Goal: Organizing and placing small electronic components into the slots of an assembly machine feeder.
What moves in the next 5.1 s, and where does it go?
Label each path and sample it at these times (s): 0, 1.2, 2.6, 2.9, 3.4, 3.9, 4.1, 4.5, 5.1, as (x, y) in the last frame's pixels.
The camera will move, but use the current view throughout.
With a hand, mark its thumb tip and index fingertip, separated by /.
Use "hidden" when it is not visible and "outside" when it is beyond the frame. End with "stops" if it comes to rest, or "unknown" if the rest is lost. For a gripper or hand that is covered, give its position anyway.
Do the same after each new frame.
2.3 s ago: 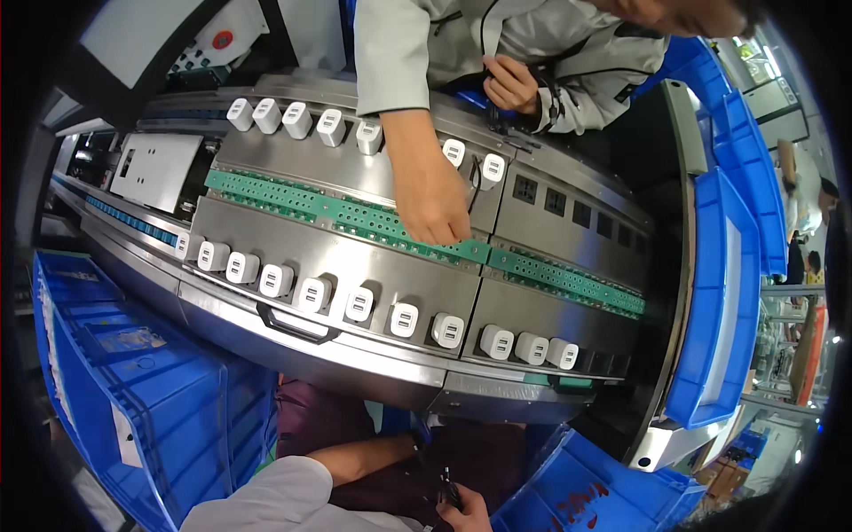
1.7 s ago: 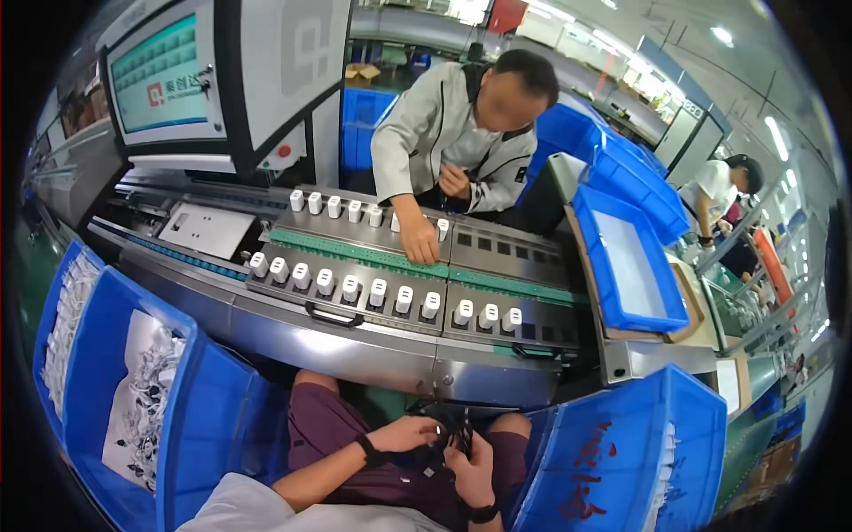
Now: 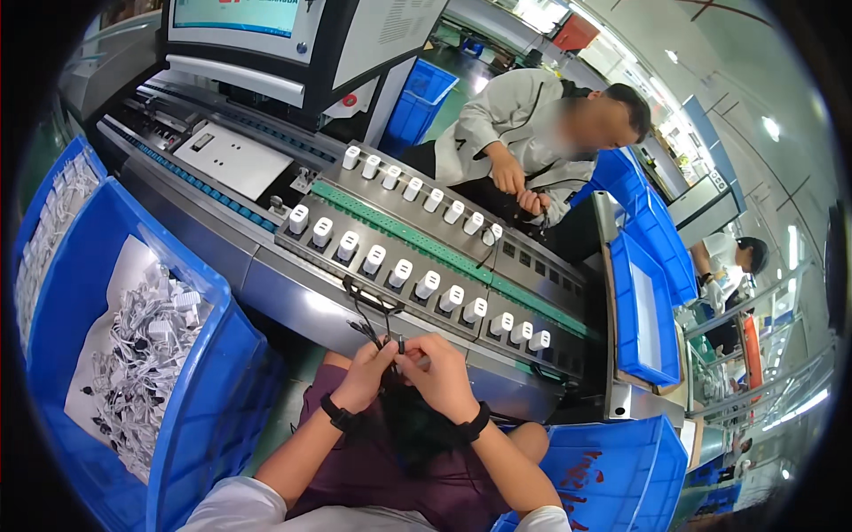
bundle of short black cables: (383, 338) (345, 347) (336, 357) (344, 348) (344, 346) (347, 346) (346, 347) (367, 363) (353, 352)
short black cable: hidden (508, 390) hidden (502, 298) (512, 292) (515, 292) (513, 293) stops
left hand: (390, 341)/(400, 353) (356, 351)/(358, 360) (351, 358)/(353, 370) (357, 353)/(360, 366) (356, 352)/(358, 364) (357, 352)/(359, 364) (358, 353)/(360, 366) (380, 367)/(383, 379) (362, 357)/(368, 373)
right hand: (404, 354)/(409, 347) (516, 359)/(508, 356) (515, 281)/(516, 288) (507, 285)/(508, 289) (514, 313)/(509, 312) (514, 316)/(514, 311) (510, 318)/(511, 314) (495, 330)/(495, 317) (531, 299)/(531, 297)

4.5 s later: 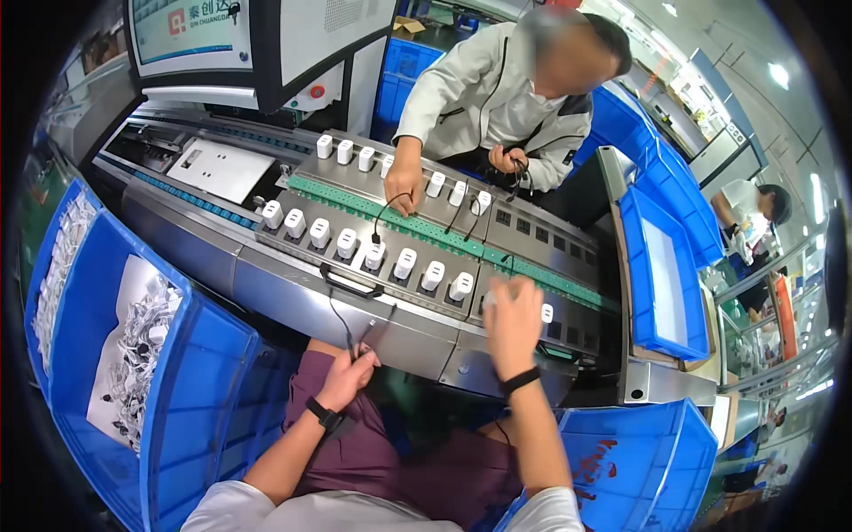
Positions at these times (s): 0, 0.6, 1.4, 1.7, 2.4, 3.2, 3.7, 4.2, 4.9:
bundle of short black cables: (355, 348) (341, 338) (339, 333) (340, 332) (338, 332) (340, 331) hidden hidden hidden
short black cable: hidden (536, 275) (525, 291) (519, 288) (516, 286) (529, 289) (544, 265) (542, 265) (536, 267)
left hand: (370, 352)/(374, 364) (350, 342)/(358, 359) (348, 339)/(356, 355) stops
right hand: (490, 306)/(488, 291) (531, 268)/(531, 266) (535, 265)/(532, 262) (531, 263)/(529, 260) (532, 266)/(530, 265) (518, 316)/(513, 305) (530, 295)/(533, 290) (523, 298)/(527, 291) (534, 300)/(533, 283)

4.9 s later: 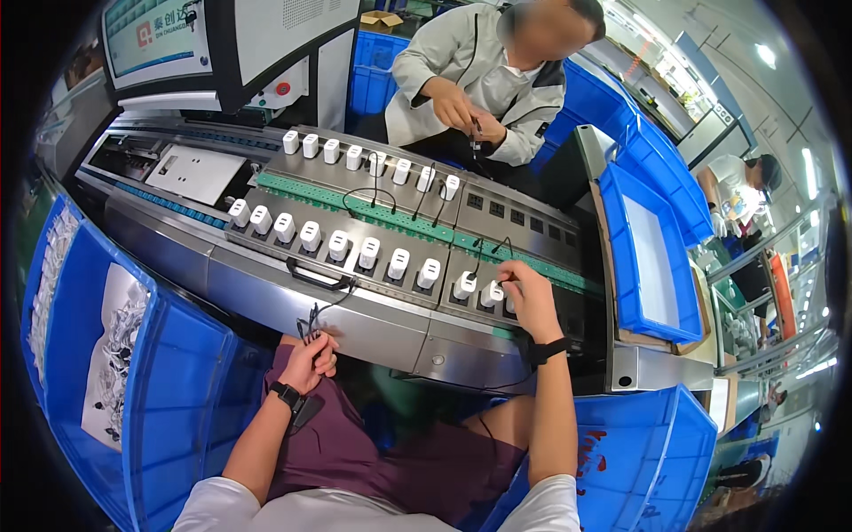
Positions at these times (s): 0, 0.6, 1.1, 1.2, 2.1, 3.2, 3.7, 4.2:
bundle of short black cables: hidden (342, 361) (386, 411) (386, 408) (336, 349) (339, 346) (341, 350) (347, 357)
short black cable: hidden hidden (399, 394) (407, 381) (515, 274) (539, 258) (540, 269) (541, 267)
right hand: (505, 284)/(503, 267) (406, 340)/(400, 320) (390, 388)/(391, 378) (417, 364)/(424, 357) (514, 255)/(514, 253) (526, 291)/(536, 290) (518, 295)/(530, 294) (361, 349)/(362, 348)

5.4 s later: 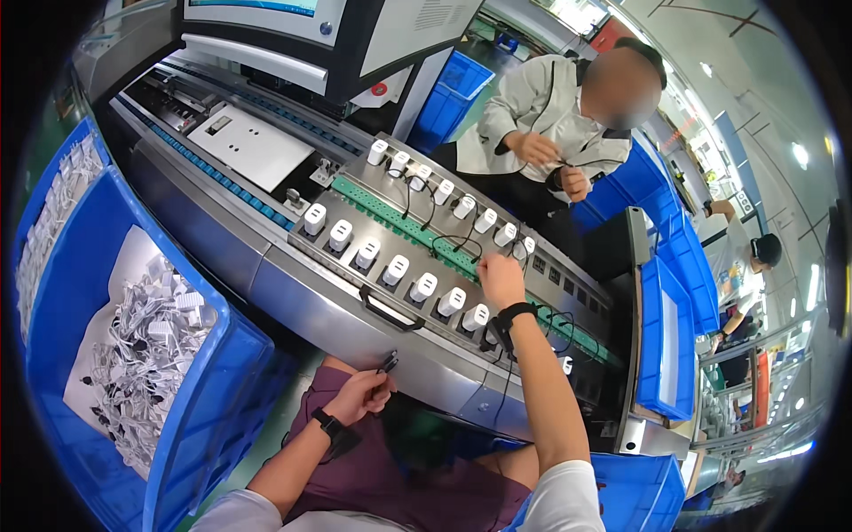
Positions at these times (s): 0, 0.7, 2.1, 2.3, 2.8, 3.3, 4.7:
bundle of short black cables: (386, 366) (402, 377) hidden hidden hidden hidden hidden
short black cable: (479, 273) (507, 301) (485, 268) (484, 267) (484, 269) (487, 271) (505, 307)
short black cable: hidden hidden (451, 234) (455, 237) (451, 239) (446, 267) (459, 272)
left hand: (383, 374)/(391, 388) (401, 384)/(410, 388) (448, 245)/(446, 243) (450, 247)/(449, 245) (451, 248)/(446, 247) (444, 287)/(436, 289) (453, 290)/(447, 285)
right hand: (481, 266)/(485, 267) (408, 379)/(408, 370) (491, 275)/(488, 276) (492, 275)/(488, 275) (492, 274)/(489, 275) (498, 281)/(496, 275) (506, 322)/(507, 314)

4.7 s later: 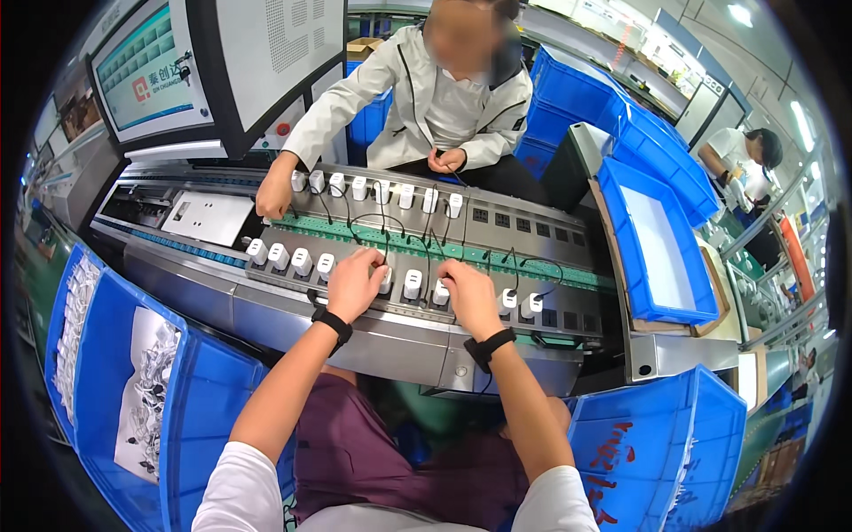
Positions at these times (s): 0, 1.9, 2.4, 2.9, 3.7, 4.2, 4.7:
short black cable: (383, 250) (411, 252) stops
left hand: (384, 268)/(378, 266) (405, 302)/(395, 282) (385, 292)/(384, 261) (400, 296)/(398, 230) outside/(176, 311) outside/(411, 158) (420, 409)/(420, 402)
right hand: (447, 280)/(444, 272) (452, 337)/(454, 327) (449, 335)/(453, 322) (446, 339)/(451, 327) (451, 337)/(452, 329) (470, 343)/(474, 334) (418, 452)/(423, 444)

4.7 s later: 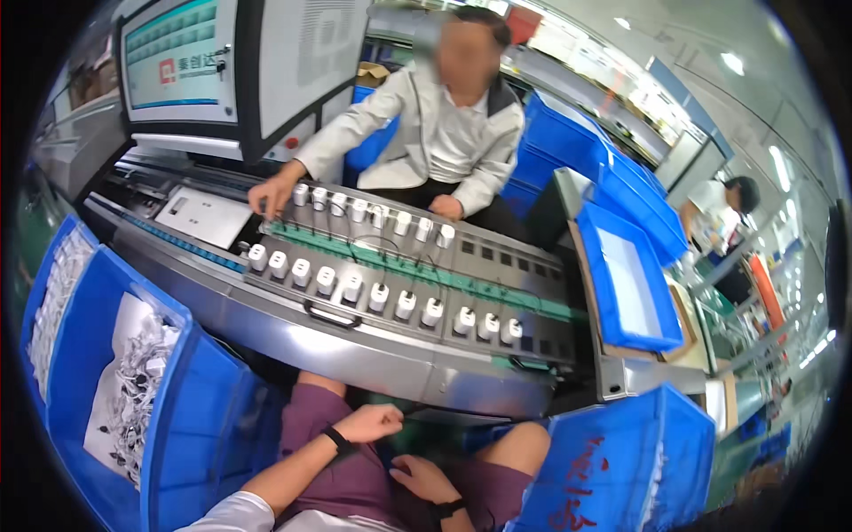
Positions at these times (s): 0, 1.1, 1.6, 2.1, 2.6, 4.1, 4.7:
left hand: (401, 424)/(401, 418) (385, 468)/(387, 472) (315, 429)/(314, 431) (283, 435)/(282, 435) (333, 493)/(329, 485) outside outside
right hand: (398, 466)/(402, 459) (419, 493)/(421, 492) outside outside outside outside unknown

